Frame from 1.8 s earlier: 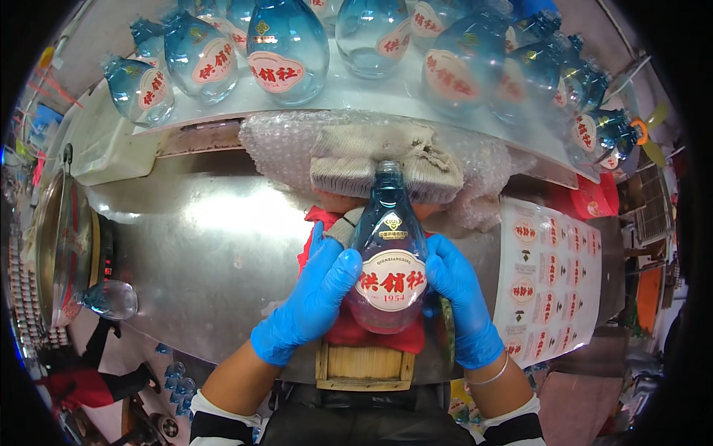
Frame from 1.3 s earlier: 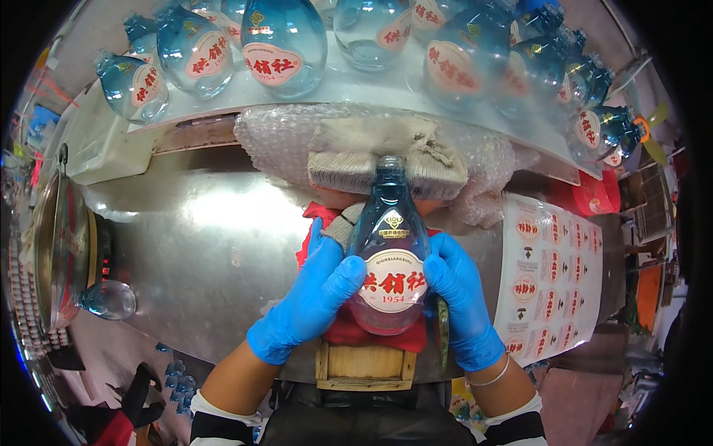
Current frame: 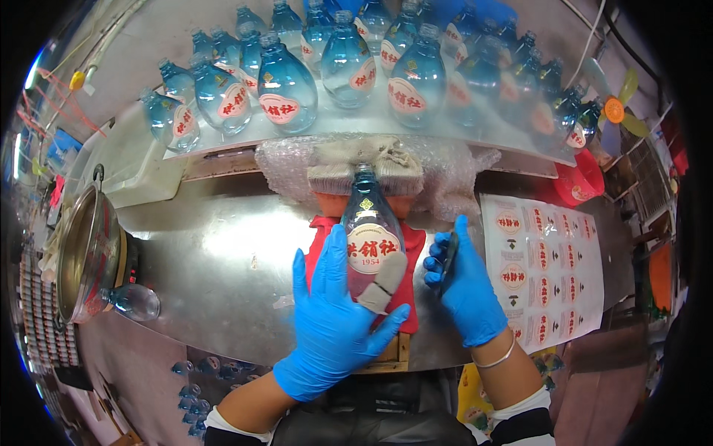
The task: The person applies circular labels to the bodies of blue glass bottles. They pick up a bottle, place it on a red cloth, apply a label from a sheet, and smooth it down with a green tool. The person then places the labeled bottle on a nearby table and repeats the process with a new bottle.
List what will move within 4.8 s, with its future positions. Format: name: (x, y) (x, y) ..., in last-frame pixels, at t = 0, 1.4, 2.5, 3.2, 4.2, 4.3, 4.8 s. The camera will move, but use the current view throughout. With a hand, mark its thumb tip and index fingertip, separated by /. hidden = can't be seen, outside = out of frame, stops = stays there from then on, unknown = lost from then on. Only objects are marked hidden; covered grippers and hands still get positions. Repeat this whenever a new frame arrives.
blue glass bottle: (369, 234) (384, 228) (372, 236) (376, 243) stops
green scraper: (448, 262) (448, 233) (455, 233) (416, 270) (394, 178) (384, 184) (409, 195)
left hand: (393, 304)/(388, 255) (395, 278)/(356, 227) (387, 306)/(361, 213) (371, 209)/(368, 220) (361, 234)/(364, 211) (362, 235)/(364, 209) (359, 240)/(358, 209)
right hand: (462, 217)/(436, 237) (450, 204)/(448, 203) (468, 210)/(467, 208) (388, 223)/(404, 226) (383, 180)/(387, 158) (379, 188)/(378, 163) (400, 208)/(401, 179)

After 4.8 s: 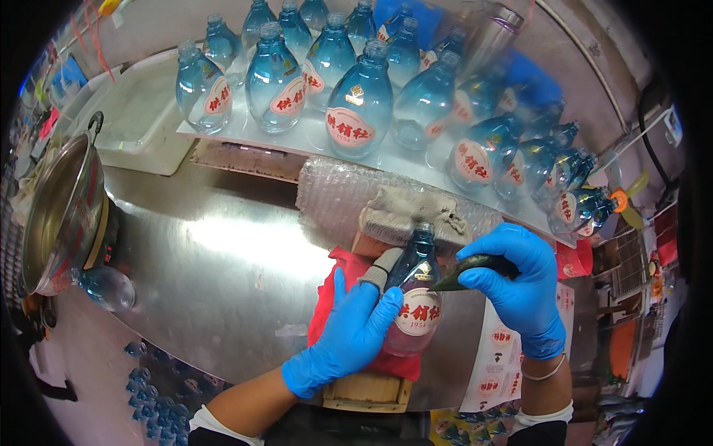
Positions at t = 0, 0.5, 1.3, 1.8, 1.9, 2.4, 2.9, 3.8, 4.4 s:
blue glass bottle: (414, 295) (415, 293) (416, 294) (410, 294) (409, 295) (407, 291) (402, 287) (414, 290) (411, 288)
green scraper: (470, 271) (482, 275) (467, 307) (461, 314) (461, 315) (449, 343) (440, 338) (398, 368) (464, 364)
left hand: (398, 293)/(395, 257) (387, 291)/(390, 281) (426, 364)/(403, 275) (421, 358)/(399, 267) (421, 357)/(396, 267) (401, 347)/(377, 275) (384, 344)/(396, 302) (402, 346)/(372, 286) (392, 350)/(390, 311)
right hand: (459, 280)/(466, 253) (474, 280)/(483, 256) (479, 287)/(487, 277) (477, 296)/(478, 296) (479, 295)/(480, 295) (466, 326)/(470, 328) (458, 317)/(456, 330) (411, 390)/(400, 381) (439, 376)/(462, 353)

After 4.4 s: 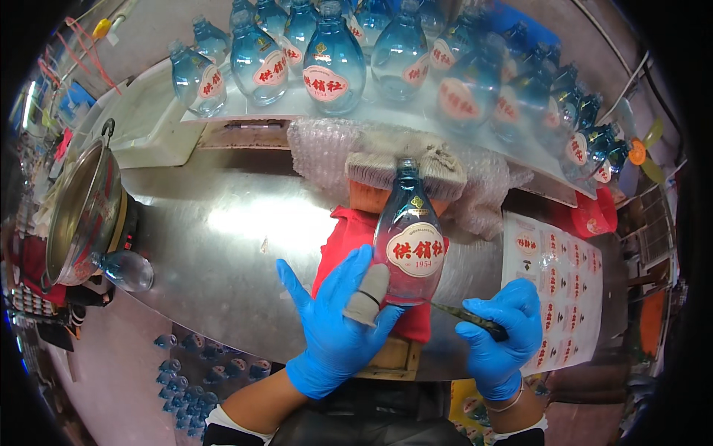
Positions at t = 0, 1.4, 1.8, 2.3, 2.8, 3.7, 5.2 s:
blue glass bottle: (409, 237) (405, 238) (405, 233) (402, 232) (394, 232) (404, 244) (167, 330)
green scraper: (470, 319) (452, 229) (476, 228) (441, 308) (447, 296) (437, 333) hidden
left hand: (396, 309)/(385, 261) (397, 301)/(386, 230) (401, 298)/(369, 226) (394, 301)/(362, 232) (401, 334)/(375, 271) (413, 172)/(401, 155) (162, 328)/(160, 328)
right hand: (444, 334)/(467, 306) (462, 203)/(467, 194) (487, 207)/(492, 200) (438, 337)/(433, 337) (455, 291)/(467, 280) (458, 320)/(439, 317) (267, 277)/(263, 282)

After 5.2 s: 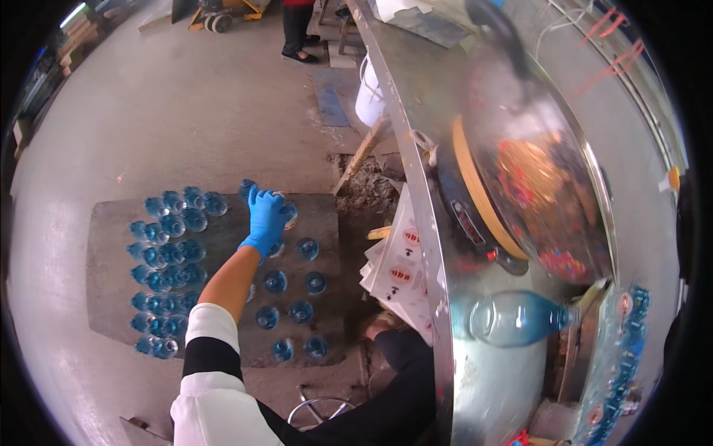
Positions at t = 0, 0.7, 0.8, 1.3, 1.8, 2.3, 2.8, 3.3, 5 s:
blue glass bottle: (247, 190) (246, 179) (241, 182) (212, 224) (603, 134) (552, 154) (549, 148) (550, 153) hidden
left hand: (285, 207)/(284, 203) (252, 180)/(248, 178) (247, 184)/(244, 186) (168, 248)/(179, 229) (602, 81)/(583, 90) (549, 116)/(547, 127) (548, 148)/(541, 134) (545, 149)/(543, 133) unknown
right hand: outside (546, 391)/(537, 387) (547, 389)/(538, 385) (549, 432)/(545, 426) outside outside outside outside outside

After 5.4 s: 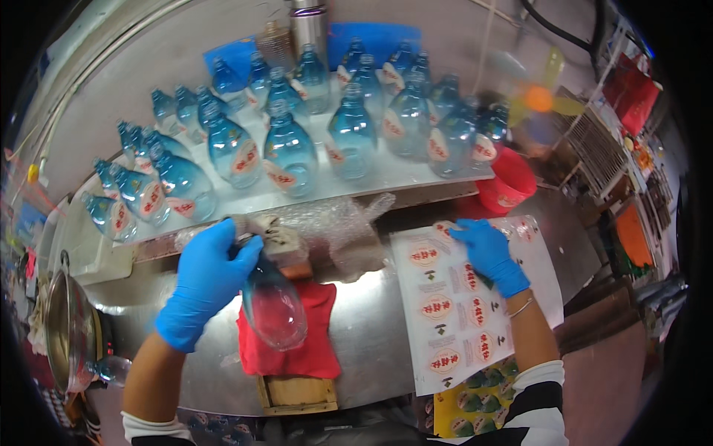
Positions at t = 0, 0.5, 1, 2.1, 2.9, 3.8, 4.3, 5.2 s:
green scraper: (500, 272) (500, 243) (494, 241) (313, 337) (320, 373) (324, 371) (332, 372) (339, 332)
round label with red characters: hidden hidden (466, 222) (273, 325) (274, 320) (275, 309) stops
left hand: (252, 249)/(247, 247) (298, 348)/(245, 295) (300, 351)/(248, 287) (286, 348)/(256, 286) (262, 286)/(274, 276) (252, 287)/(271, 277) (264, 346)/(256, 284) unknown
right hand: (465, 239)/(457, 228) (469, 238)/(476, 212) (473, 218)/(479, 212) (273, 302)/(271, 285) (281, 342)/(312, 325) (287, 336)/(309, 323) (296, 337)/(311, 320) (348, 317)/(343, 310)

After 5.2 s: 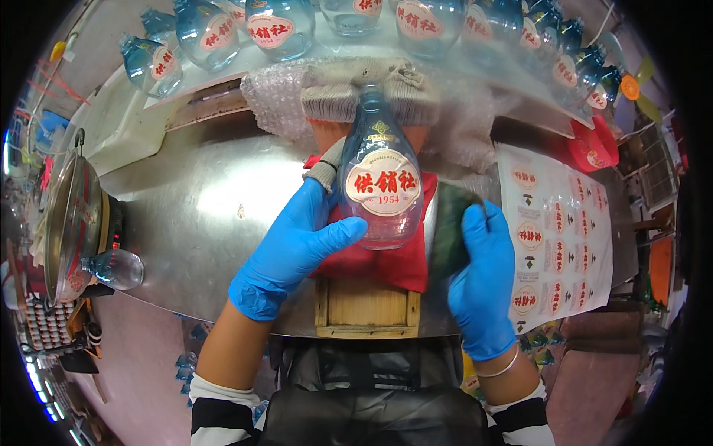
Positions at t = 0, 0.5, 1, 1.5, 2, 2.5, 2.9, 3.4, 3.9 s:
green scraper: (453, 229) (455, 253) (404, 267) (449, 245) (456, 246) (430, 278) (423, 280) (424, 278) (448, 267)
right hand: (476, 209)/(461, 203) (443, 257)/(448, 244) (390, 311)/(358, 301) (459, 265)/(445, 269) (464, 268)/(451, 263) (402, 217)/(413, 229) (398, 220)/(414, 233) (400, 222)/(419, 232) (427, 209)/(422, 224)

